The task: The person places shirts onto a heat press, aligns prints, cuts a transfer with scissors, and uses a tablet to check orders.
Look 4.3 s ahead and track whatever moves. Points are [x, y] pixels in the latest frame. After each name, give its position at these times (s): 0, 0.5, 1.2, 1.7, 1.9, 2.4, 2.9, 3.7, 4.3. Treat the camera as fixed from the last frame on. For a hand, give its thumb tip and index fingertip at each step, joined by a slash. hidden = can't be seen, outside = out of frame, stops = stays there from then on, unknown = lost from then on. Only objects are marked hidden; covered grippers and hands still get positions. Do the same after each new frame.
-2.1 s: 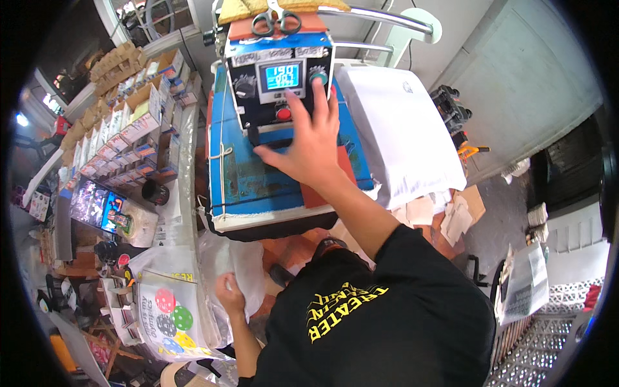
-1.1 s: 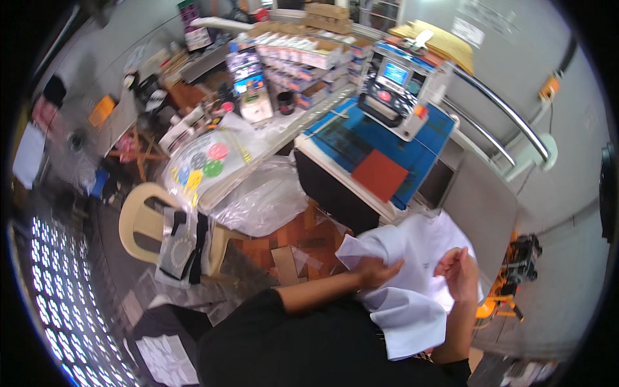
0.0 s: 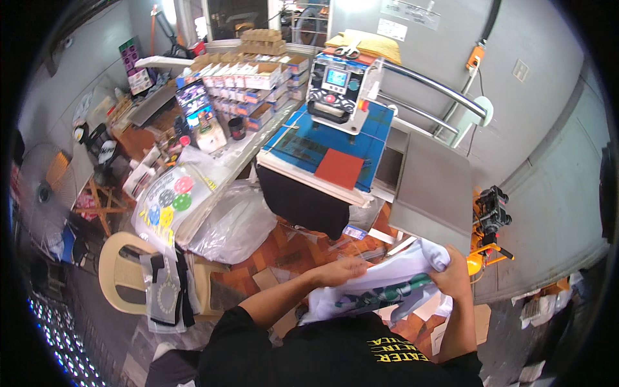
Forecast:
white T-shirt with green print: [382, 285] [434, 240] [415, 212] [417, 209] [413, 209] [420, 209] [421, 210] [423, 206] [423, 203]
left hand: [367, 278]/[373, 271] [370, 184]/[381, 181] [394, 127]/[390, 126] [425, 151]/[424, 141] [407, 147]/[402, 139] [378, 212]/[379, 218] [366, 218]/[363, 224] [329, 121]/[316, 124] [329, 125]/[319, 117]
right hand: [432, 271]/[435, 254] [509, 261]/[507, 259] [477, 176]/[476, 181] [453, 161]/[458, 159] [460, 169]/[467, 167] [463, 254]/[454, 255] [470, 254]/[465, 262] [399, 237]/[399, 217] [415, 245]/[412, 242]

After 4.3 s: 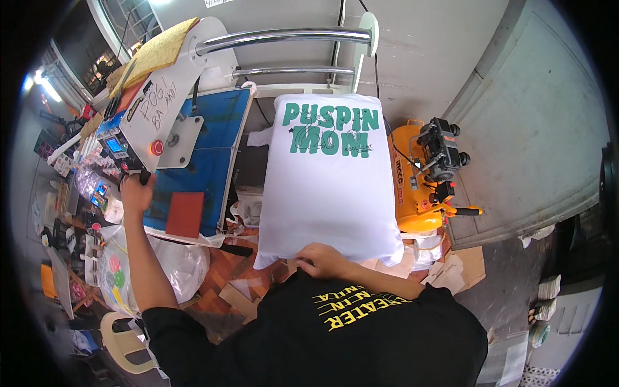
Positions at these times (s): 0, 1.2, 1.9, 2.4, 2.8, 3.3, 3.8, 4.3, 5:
white T-shirt with green print: [329, 179] [248, 137] stops
blue and white heat press head: [179, 145] [208, 157] [344, 115] [344, 136] [330, 146] [323, 143] [296, 127] stops
black T-shirt: hidden [184, 201] [184, 201] [184, 201] [184, 201] [184, 201] [184, 201] [197, 202] [141, 187]
small clear neck-label film: hidden hidden [169, 175] [169, 175] [172, 166] [227, 172] [120, 199] hidden hidden
left hand: [152, 178]/[143, 173] [212, 192]/[203, 180] [144, 255]/[145, 251] [166, 183]/[166, 175] [181, 168]/[182, 164] [229, 175]/[240, 164] [126, 196]/[131, 201] [159, 179]/[158, 175] [112, 171]/[108, 167]
right hand: [300, 265]/[298, 260] [219, 230]/[210, 207] [405, 141]/[428, 129] [406, 137]/[439, 139] [394, 146]/[427, 149] [392, 143]/[425, 144] [260, 177]/[265, 169] [261, 164]/[267, 162] [225, 153]/[234, 152]

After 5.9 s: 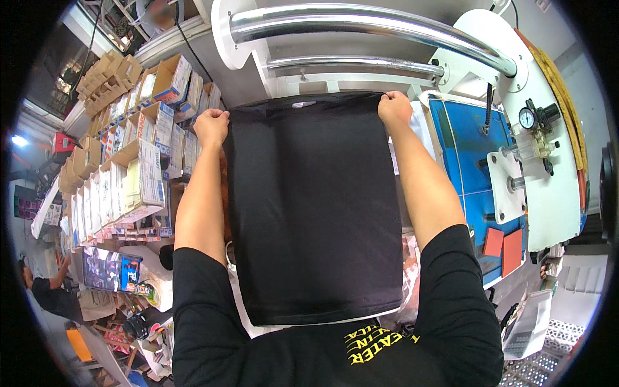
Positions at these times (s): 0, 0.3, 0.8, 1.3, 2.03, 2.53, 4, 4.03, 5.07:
black T-shirt: [314, 208] [316, 209] [317, 209] [320, 218] [314, 222] [315, 228] [313, 208] [311, 207] [318, 213]
left hand: [226, 115]/[222, 117] [291, 181]/[287, 156] [240, 288]/[244, 285] [239, 295]/[238, 292] [240, 301]/[243, 298] [236, 279]/[242, 279] [218, 151]/[235, 148] [218, 149]/[233, 147] [212, 329]/[197, 330]
right hand: [384, 97]/[387, 97] [336, 161]/[349, 136] [403, 268]/[401, 261] [412, 275]/[409, 280] [414, 280]/[410, 281] [413, 262]/[407, 260] [392, 140]/[381, 137] [393, 139]/[384, 137] [349, 223]/[348, 217]

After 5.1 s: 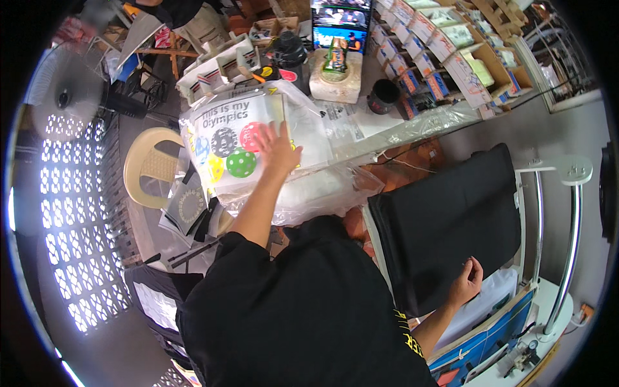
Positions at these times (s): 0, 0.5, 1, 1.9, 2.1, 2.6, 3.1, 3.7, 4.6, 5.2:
transfer film with white lettering: hidden [273, 146] [477, 251] [451, 225] stops
black-handled scissors: hidden hidden hidden outside [478, 369] [438, 297] [422, 268] [414, 254] stops
left hand: [294, 146]/[287, 128] [290, 135]/[293, 129] [464, 198]/[464, 196] [432, 208]/[430, 207] [430, 186]/[429, 183] [318, 2]/outside [318, 12]/outside [325, 0]/outside [327, 9]/outside outside
right hand: [469, 262]/[470, 258] [471, 272]/[474, 267] outside outside [470, 370]/[482, 366] [429, 292]/[441, 289] [412, 268]/[425, 262] [405, 252]/[419, 248] stops

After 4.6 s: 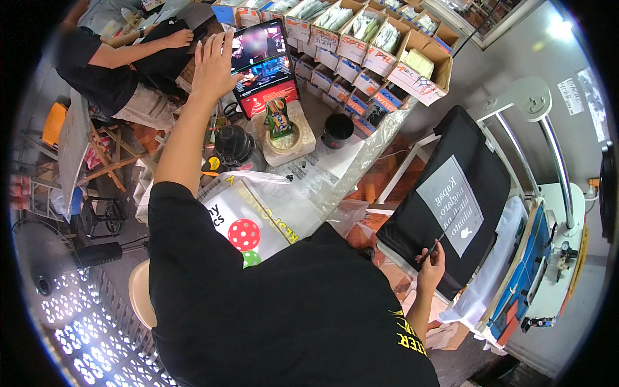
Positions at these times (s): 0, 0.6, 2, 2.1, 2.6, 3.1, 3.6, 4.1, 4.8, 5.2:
left hand: [240, 70]/[230, 31] [226, 56]/[229, 32] [231, 107]/[228, 103] [231, 107]/[228, 103] [236, 90]/[246, 75] [274, 73]/[287, 56] [240, 72]/[238, 64] [232, 76]/[228, 71] [262, 82]/[257, 77] [262, 66]/[254, 61]
right hand: [426, 251]/[435, 240] [425, 251]/[435, 241] [431, 246]/[437, 239] [432, 245]/[437, 239] [431, 245]/[436, 239] [431, 246]/[437, 240] [433, 245]/[437, 239] [436, 245]/[438, 240] stops

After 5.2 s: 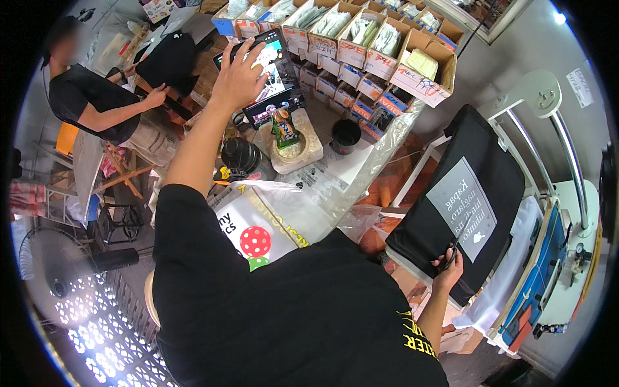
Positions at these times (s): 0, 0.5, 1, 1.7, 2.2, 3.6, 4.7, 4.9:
left hand: [266, 76]/[258, 71] [259, 73]/[252, 67] [214, 95]/[210, 95] [227, 92]/[223, 92] [224, 99]/[222, 93] [228, 98]/[223, 99] stops

